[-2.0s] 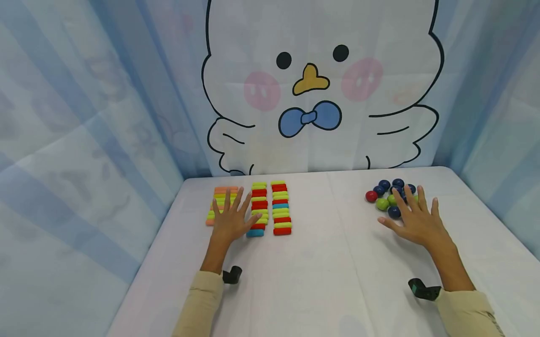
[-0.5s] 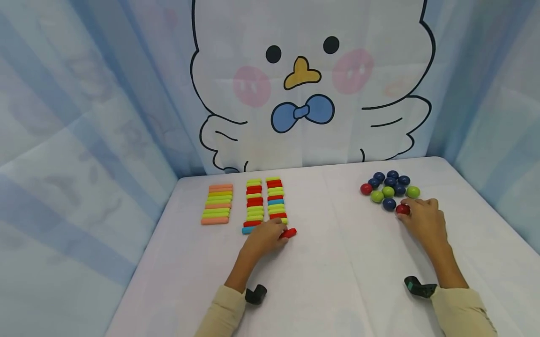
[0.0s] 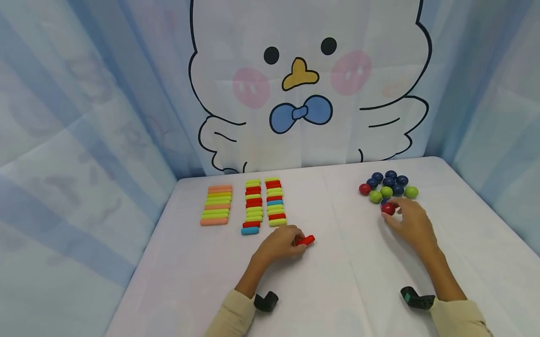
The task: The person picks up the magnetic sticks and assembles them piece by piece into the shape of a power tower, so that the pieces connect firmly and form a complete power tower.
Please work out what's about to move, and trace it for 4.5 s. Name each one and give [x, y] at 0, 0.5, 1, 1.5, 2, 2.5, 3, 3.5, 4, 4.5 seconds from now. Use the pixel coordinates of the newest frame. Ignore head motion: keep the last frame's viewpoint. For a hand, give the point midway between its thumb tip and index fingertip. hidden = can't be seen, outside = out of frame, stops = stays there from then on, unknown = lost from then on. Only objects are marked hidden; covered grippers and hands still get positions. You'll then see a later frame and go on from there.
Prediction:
short red magnetic stick: [306, 241] [320, 242] [308, 250] [314, 246] [313, 244] [314, 240] [309, 234] [309, 233] stops
red magnetic ball: [388, 209] [329, 230] [314, 233] [296, 235] [295, 237] [296, 235] [292, 232] [296, 236] [298, 232] [296, 227]
green magnetic ball: hidden [418, 214] [418, 214] [417, 214] [416, 215] [366, 230] [323, 236] [325, 229] stops
short blue magnetic stick: [250, 230] [250, 230] [250, 230] [250, 230] [250, 230] [250, 230] [250, 230] [250, 230] [254, 231] [296, 242]
left hand: [305, 245] [318, 248] [315, 236] [310, 235] [308, 236] [307, 234] [305, 229] [293, 226] [257, 236] [298, 241]
right hand: [385, 209] [330, 230] [319, 228] [400, 199] [412, 213] [361, 227] [321, 234] [313, 231] stops

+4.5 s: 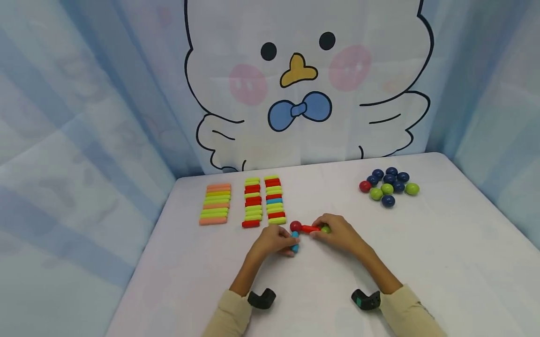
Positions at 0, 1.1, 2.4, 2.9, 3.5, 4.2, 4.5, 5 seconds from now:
short red magnetic stick: [310, 228] [323, 221] [314, 231] [305, 248] [305, 260] [302, 260] [302, 260] [307, 259]
red magnetic ball: [295, 227] [311, 214] hidden [307, 264] [316, 273] [317, 271] [317, 270] [325, 264]
green magnetic ball: [326, 229] [336, 226] [328, 229] [302, 230] [295, 243] [288, 253] stops
short blue magnetic stick: [294, 242] [306, 227] [305, 249] [323, 256] [324, 258] [321, 254] [321, 254] [316, 247]
short lime magnetic stick: [277, 221] [283, 227] [326, 245] [318, 236] [310, 242] [303, 238] stops
dark blue magnetic ball: [388, 201] [388, 201] [388, 201] [387, 201] [374, 210] [316, 229] [313, 231] [306, 229]
left hand: [297, 240] [284, 228] [307, 235] [314, 255] [307, 242] [303, 243] stops
right hand: [313, 230] [328, 222] [331, 223] [385, 197] [369, 209] [318, 228] [320, 232] [318, 246]

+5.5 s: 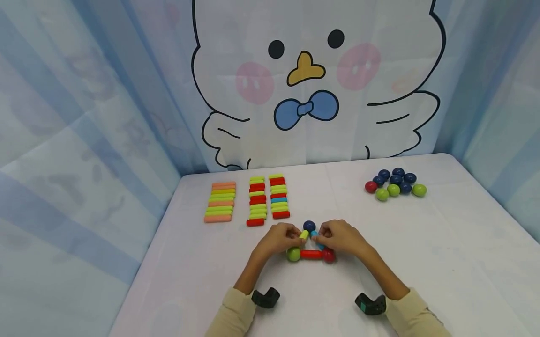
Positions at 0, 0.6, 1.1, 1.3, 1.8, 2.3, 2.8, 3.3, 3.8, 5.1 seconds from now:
short red magnetic stick: [311, 255] [312, 250] [312, 250] [312, 253] [311, 255] [311, 255] [313, 246] [311, 234] [305, 233] [308, 223]
red magnetic ball: [329, 256] [330, 251] [330, 251] [328, 254] [328, 255] [327, 252] [322, 250] [318, 248] [314, 245] [306, 236]
green magnetic ball: [294, 254] [295, 249] [295, 249] [294, 254] [293, 257] [293, 257] [296, 247] [298, 224] [298, 221] [309, 211]
short lime magnetic stick: [303, 237] [303, 235] [303, 235] [301, 239] [299, 242] [299, 242] [303, 233] [313, 220] [311, 221] [319, 216]
dark blue magnetic ball: [309, 227] [310, 223] [310, 223] [306, 226] [305, 229] [304, 228] [309, 221] [327, 216] [327, 220] hidden
short red magnetic stick: [255, 223] [256, 222] [272, 221] [291, 216] [303, 219] [304, 219] [309, 211] [329, 207] [328, 211] [339, 216]
short red magnetic stick: [281, 215] [281, 215] [281, 215] [281, 215] [281, 215] [283, 213] [282, 217] [281, 223] [291, 213] [309, 201]
left hand: [304, 238] [259, 222] [276, 223] [294, 218] [306, 218] [293, 213] [284, 218] [282, 226] [295, 214] [266, 221]

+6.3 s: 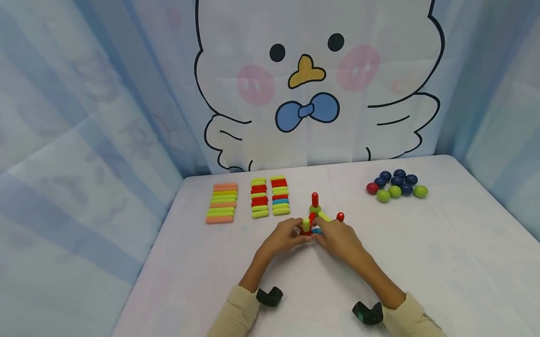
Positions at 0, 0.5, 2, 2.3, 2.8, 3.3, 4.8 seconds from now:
short red magnetic stick: [312, 219] [312, 219] [312, 219] [312, 219] [312, 219] [312, 219] [313, 247]
red magnetic ball: [306, 234] [306, 234] [306, 234] [306, 234] [306, 234] [306, 234] [322, 262]
green magnetic ball: [315, 210] [315, 210] [315, 210] [315, 210] [315, 210] [315, 210] [304, 233]
short blue magnetic stick: [317, 231] [318, 236] [318, 236] [318, 236] [318, 236] [318, 236] [331, 246]
short lime magnetic stick: [324, 217] [324, 217] [324, 217] [324, 217] [324, 217] [324, 217] [320, 234]
short red magnetic stick: [315, 199] [315, 199] [315, 199] [315, 199] [315, 199] [315, 199] [304, 225]
short lime magnetic stick: [305, 225] [302, 229] [302, 229] [302, 229] [302, 229] [302, 229] [323, 252]
green magnetic ball: [383, 196] hidden hidden [352, 195] [312, 194] [310, 194] [303, 214]
red magnetic ball: [372, 188] [370, 190] [371, 188] [371, 188] [371, 188] [371, 188] [362, 200]
right hand: [314, 232] [368, 190] [391, 210] [348, 193] [311, 194] [316, 189] [356, 199]

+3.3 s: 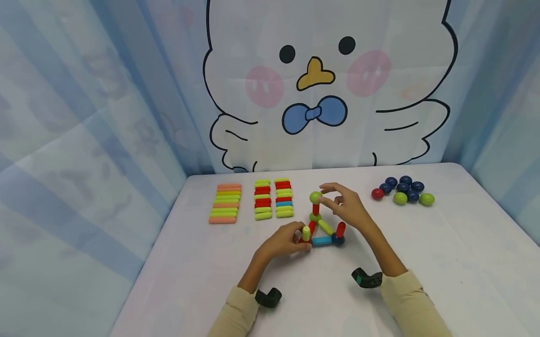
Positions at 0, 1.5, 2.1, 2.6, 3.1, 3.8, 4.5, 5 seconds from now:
short red magnetic stick: [312, 227] [316, 251] [317, 252] [317, 252] [317, 252] [323, 255] [326, 254] [327, 253]
red magnetic ball: [307, 242] [326, 267] [326, 268] [326, 268] [326, 268] [335, 268] [344, 254] [344, 254]
green magnetic ball: [315, 217] [308, 237] [308, 238] [308, 238] [308, 238] [308, 242] [309, 254] [309, 256]
short blue magnetic stick: [322, 241] [335, 251] [336, 251] [336, 251] [336, 251] [337, 245] [331, 240] [330, 239]
short lime magnetic stick: [326, 227] [324, 238] [325, 239] [325, 239] [325, 239] [322, 239] [315, 239] [316, 239]
dark blue magnetic ball: [338, 240] [342, 240] [342, 240] [342, 240] [342, 240] [338, 235] [320, 228] [320, 227]
short red magnetic stick: [341, 229] [344, 230] [344, 230] [344, 230] [344, 230] [339, 225] [319, 219] [319, 219]
short red magnetic stick: [316, 210] [308, 229] [308, 230] [308, 230] [308, 230] [307, 236] [308, 249] [308, 249]
short lime magnetic stick: [306, 233] [326, 257] [328, 257] [328, 257] [328, 257] [336, 257] [344, 244] [344, 244]
green magnetic ball: [316, 198] [307, 217] [307, 219] [307, 219] [307, 219] [305, 225] [307, 237] [307, 237]
red magnetic ball: [377, 194] [367, 205] [355, 200] [347, 216] [347, 217] [340, 212] [319, 207] [318, 206]
green magnetic ball: [400, 198] [400, 198] [400, 198] [400, 198] [400, 198] [400, 198] [398, 199] [369, 208]
right hand: [322, 193] [361, 204] [352, 200] [345, 217] [344, 219] [370, 196] [392, 199] [365, 207]

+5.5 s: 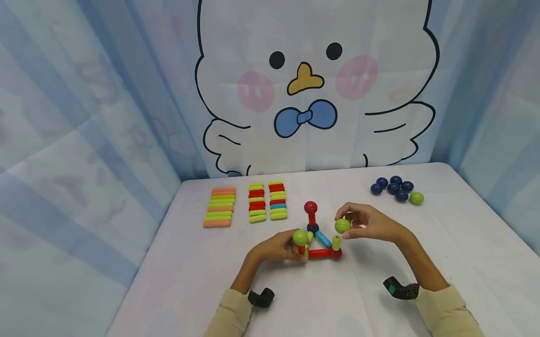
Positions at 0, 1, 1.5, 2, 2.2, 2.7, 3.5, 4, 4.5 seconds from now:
long peach magnetic stick: [217, 224] [217, 224] [218, 223] [224, 232] [250, 222] [296, 222] [307, 225] stops
left hand: [306, 250] [280, 231] [220, 223] [225, 234] [250, 226] [300, 231] [305, 232] [277, 219] [224, 217]
right hand: [341, 227] [340, 246] [338, 237] [323, 219] [319, 216] [316, 217] [312, 218] [324, 221] [337, 241]

